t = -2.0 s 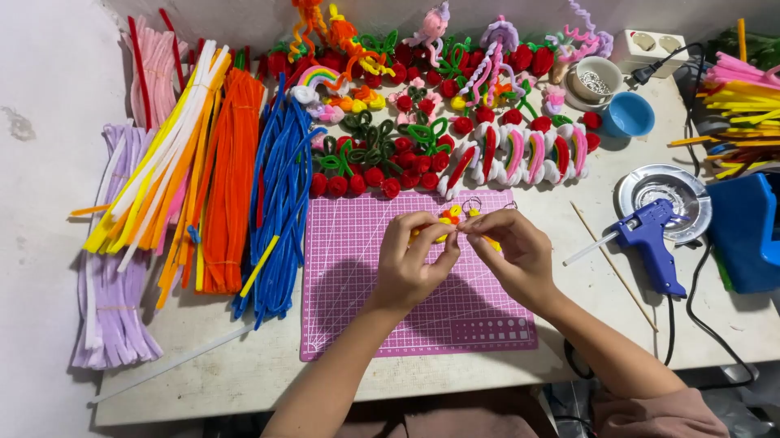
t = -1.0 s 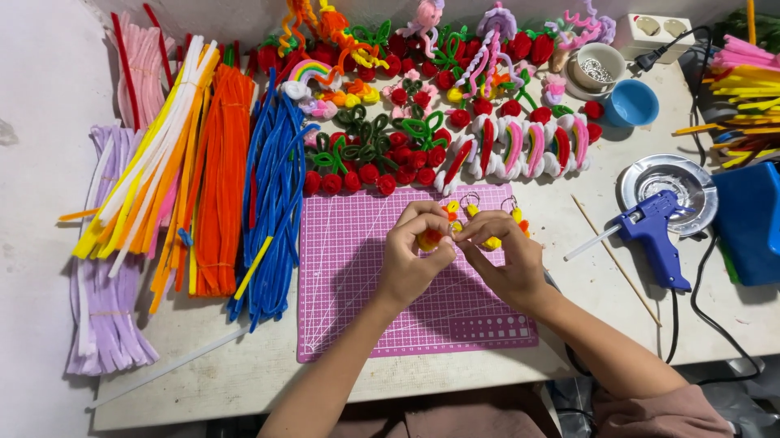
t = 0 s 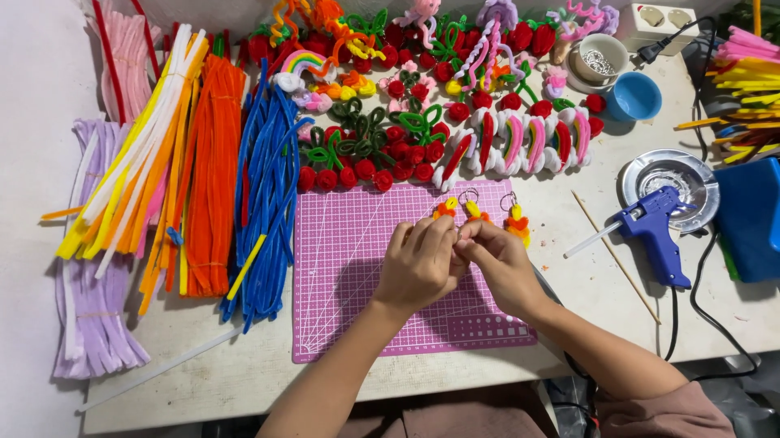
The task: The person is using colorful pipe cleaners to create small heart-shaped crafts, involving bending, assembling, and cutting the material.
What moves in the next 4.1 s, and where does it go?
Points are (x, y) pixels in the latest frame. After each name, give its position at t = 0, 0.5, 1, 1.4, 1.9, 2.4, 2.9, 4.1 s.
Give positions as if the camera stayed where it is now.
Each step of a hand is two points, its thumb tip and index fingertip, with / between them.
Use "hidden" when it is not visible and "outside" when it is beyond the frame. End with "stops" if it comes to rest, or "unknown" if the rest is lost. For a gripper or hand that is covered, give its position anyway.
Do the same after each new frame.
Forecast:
yellow and orange pipe cleaner charm: (433, 233) (435, 230) (440, 241) (446, 246) (451, 246) (453, 252) (454, 243) (459, 246)
left hand: (450, 244)/(451, 240) (446, 230)/(453, 224) (458, 239)/(437, 213) (460, 237)/(443, 215) (471, 243)/(458, 218) (463, 240)/(461, 226) (472, 242)/(463, 223) (462, 246)/(466, 239)
right hand: (458, 242)/(451, 242) (483, 228)/(473, 232) (480, 231)/(473, 233) (475, 232)/(476, 233) (483, 225)/(485, 220) (479, 226)/(476, 217) (475, 228)/(471, 209) (489, 222)/(485, 225)

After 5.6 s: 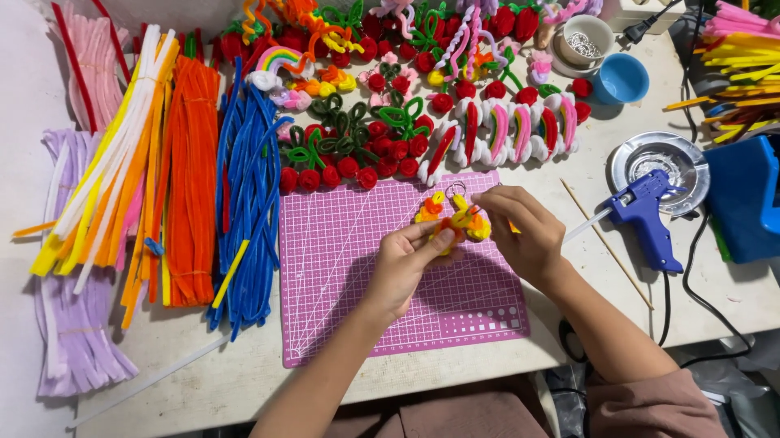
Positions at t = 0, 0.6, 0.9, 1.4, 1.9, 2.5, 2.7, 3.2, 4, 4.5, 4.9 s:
yellow and orange pipe cleaner charm: (453, 231) (480, 219) stops
yellow and orange pipe cleaner charm: (429, 209) (429, 209) (429, 209) (429, 209) (431, 205) (411, 205) (398, 194) (393, 197) (405, 243) (404, 239) (408, 249)
small metal key ring: hidden hidden hidden hidden hidden hidden hidden (577, 40) (442, 209) (436, 217) (442, 222)
left hand: (454, 229)/(456, 224) (464, 268)/(469, 261) (493, 385)/(480, 370) (522, 379)/(504, 387) (442, 228)/(442, 210) (422, 213)/(419, 203) (412, 201)/(412, 188) (408, 191)/(412, 192) (434, 218)/(438, 211) (441, 231)/(439, 221) (443, 233)/(445, 225)
right hand: (488, 199)/(475, 201) (497, 178)/(482, 174) (495, 176)/(482, 172) (521, 159)/(513, 147) (611, 37)/(596, 25) (591, 49)/(575, 49) (594, 47)/(574, 46) (589, 35)/(585, 19) (446, 200)/(441, 194) (434, 210)/(431, 203) (443, 217)/(438, 213)

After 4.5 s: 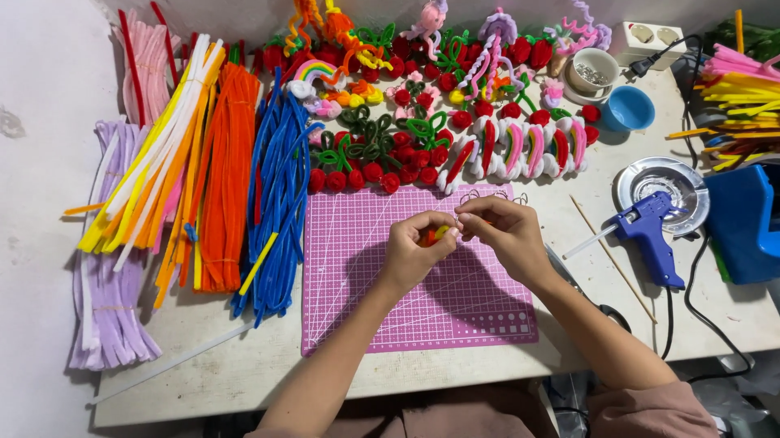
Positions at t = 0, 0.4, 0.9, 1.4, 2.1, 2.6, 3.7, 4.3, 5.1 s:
yellow and orange pipe cleaner charm: (434, 235) (436, 246) (440, 247) (441, 248) (430, 252) (438, 257) (450, 239) (454, 252) (455, 260)
small metal key ring: (458, 221) (464, 226) (458, 235) (464, 236) (455, 235) (457, 229) (470, 221) (467, 224) (475, 233)
left hand: (462, 235)/(460, 226) (464, 237)/(466, 230) (464, 246)/(465, 239) (463, 257)/(464, 249) (450, 245)/(450, 242) (448, 242)/(452, 241) (456, 226)/(453, 213) (464, 229)/(460, 219) (469, 239)/(460, 231)
right hand: (457, 214)/(454, 208) (464, 222)/(461, 217) (469, 228)/(459, 230) (468, 231)/(461, 231) (463, 235)/(468, 229) (455, 238)/(455, 231) (472, 224)/(472, 227) (471, 225)/(471, 224) (483, 222)/(474, 224)

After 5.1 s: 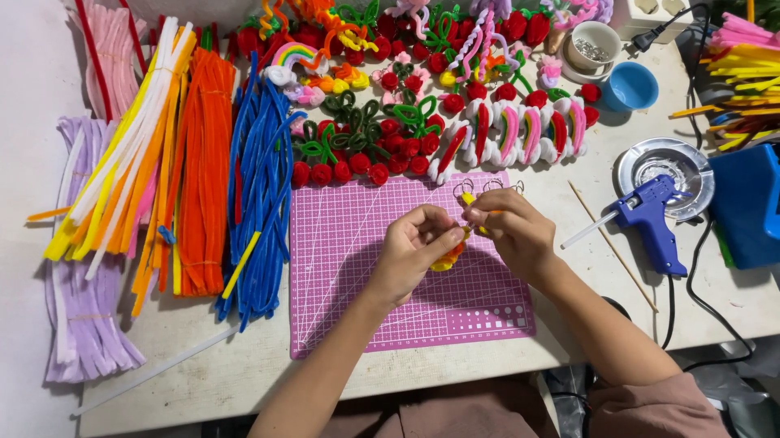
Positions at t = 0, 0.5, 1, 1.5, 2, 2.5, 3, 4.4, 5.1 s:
yellow and orange pipe cleaner charm: (498, 220) (498, 220) (498, 220) (498, 220) (498, 220) (498, 220) (498, 220) (498, 220) (476, 240)
yellow and orange pipe cleaner charm: (448, 253) (447, 253) (452, 249) (461, 253) (451, 257) (454, 247) (452, 251) (425, 238) (449, 240)
yellow and orange pipe cleaner charm: (474, 213) (474, 213) (474, 213) (474, 213) (474, 213) (474, 213) (474, 213) (474, 213) (529, 240)
yellow and orange pipe cleaner charm: (529, 200) (529, 200) (529, 200) (529, 200) (529, 200) (529, 200) (529, 200) (520, 230) (543, 220)
small metal key ring: (468, 226) (466, 222) (466, 218) (468, 221) (468, 221) (466, 220) (467, 222) (439, 228) (463, 228)
left hand: (462, 232)/(453, 223) (458, 229)/(446, 218) (459, 230)/(444, 218) (467, 239)/(449, 226) (460, 233)/(444, 223) (457, 232)/(437, 222) (458, 229)/(446, 219) (442, 240)/(438, 232) (466, 242)/(463, 235)
right hand: (477, 214)/(467, 216) (472, 214)/(470, 209) (467, 215)/(466, 207) (471, 224)/(463, 202) (475, 219)/(469, 216) (472, 217)/(469, 202) (478, 214)/(467, 220) (500, 187)/(496, 184) (494, 199)/(484, 193)

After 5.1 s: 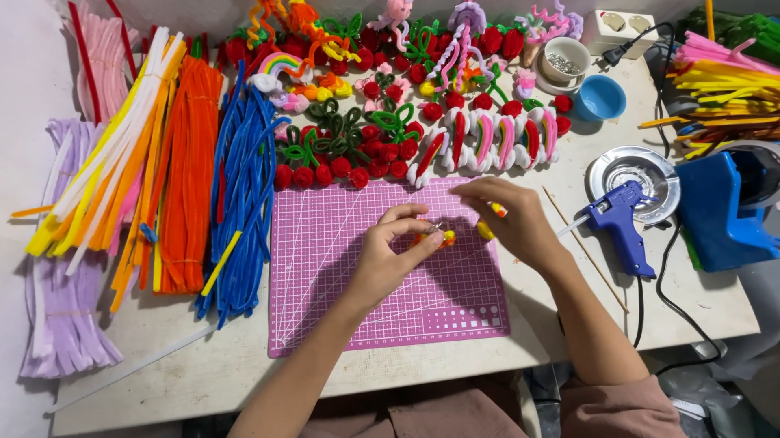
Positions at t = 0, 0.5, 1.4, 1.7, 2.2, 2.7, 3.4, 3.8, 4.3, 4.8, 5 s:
yellow and orange pipe cleaner charm: (447, 237) (435, 219) (426, 242) (416, 245) (427, 257) (317, 232) (303, 234) stops
yellow and orange pipe cleaner charm: (423, 238) (428, 224) (406, 240) (399, 256) (411, 263) (307, 237) (286, 239) stops
yellow and orange pipe cleaner charm: (484, 229) (472, 229) (434, 244) (428, 251) (443, 252) (325, 234) (316, 239) stops
yellow and orange pipe cleaner charm: (497, 211) (436, 219) (430, 240) (424, 242) (431, 245) (320, 227) (312, 226) stops
small metal key ring: (436, 226) (430, 210) (424, 223) (414, 216) (408, 213) hidden hidden hidden hidden hidden hidden
left hand: (439, 240)/(437, 233) (424, 222)/(437, 214) (433, 232)/(428, 229) (424, 220)/(421, 228) (411, 210)/(408, 228) (326, 195)/(313, 193) (282, 206)/(288, 192) (275, 218)/(277, 214) (89, 231)/(85, 217) (118, 179)/(105, 176) (142, 185)/(117, 188)
right hand: (467, 200)/(457, 193) (476, 207)/(465, 198) (437, 223)/(419, 197) (436, 222)/(401, 214) (480, 193)/(406, 244) (455, 200)/(408, 233) (461, 196)/(421, 226) (439, 226)/(427, 209) (529, 292)/(525, 255) (499, 298)/(508, 295) (422, 307)/(441, 307)

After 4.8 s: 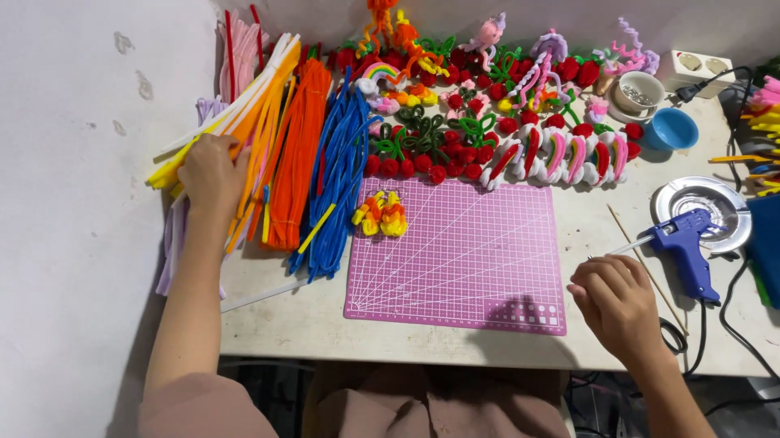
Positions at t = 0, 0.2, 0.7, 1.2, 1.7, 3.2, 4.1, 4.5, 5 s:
bundle of white, yellow and orange pipe cleaners: (241, 119) (243, 116) (246, 116) (246, 114) (244, 111) (258, 121) (260, 119) (262, 108) (256, 121)
pink pipe cleaner: hidden (241, 155) (241, 155) (241, 155) (247, 147) (235, 95) (238, 67) (214, 96) (225, 6)
lavender pipe cleaner: hidden hidden hidden hidden hidden hidden hidden (220, 127) (232, 60)
left hand: (246, 148)/(236, 145) (262, 155)/(242, 156) (250, 147)/(245, 157) (234, 143)/(243, 148) (263, 152)/(247, 136) (220, 157)/(205, 147) (219, 158)/(206, 149) (221, 162)/(206, 150) (226, 163)/(209, 150)
right hand: (569, 285)/(576, 285) (499, 280)/(515, 284) (294, 163)/(281, 145) (255, 142)/(237, 123) (243, 88)/(251, 93) (242, 120)/(248, 110) (240, 76)/(245, 93) (216, 109)/(227, 109) (243, 4)/(235, 14)

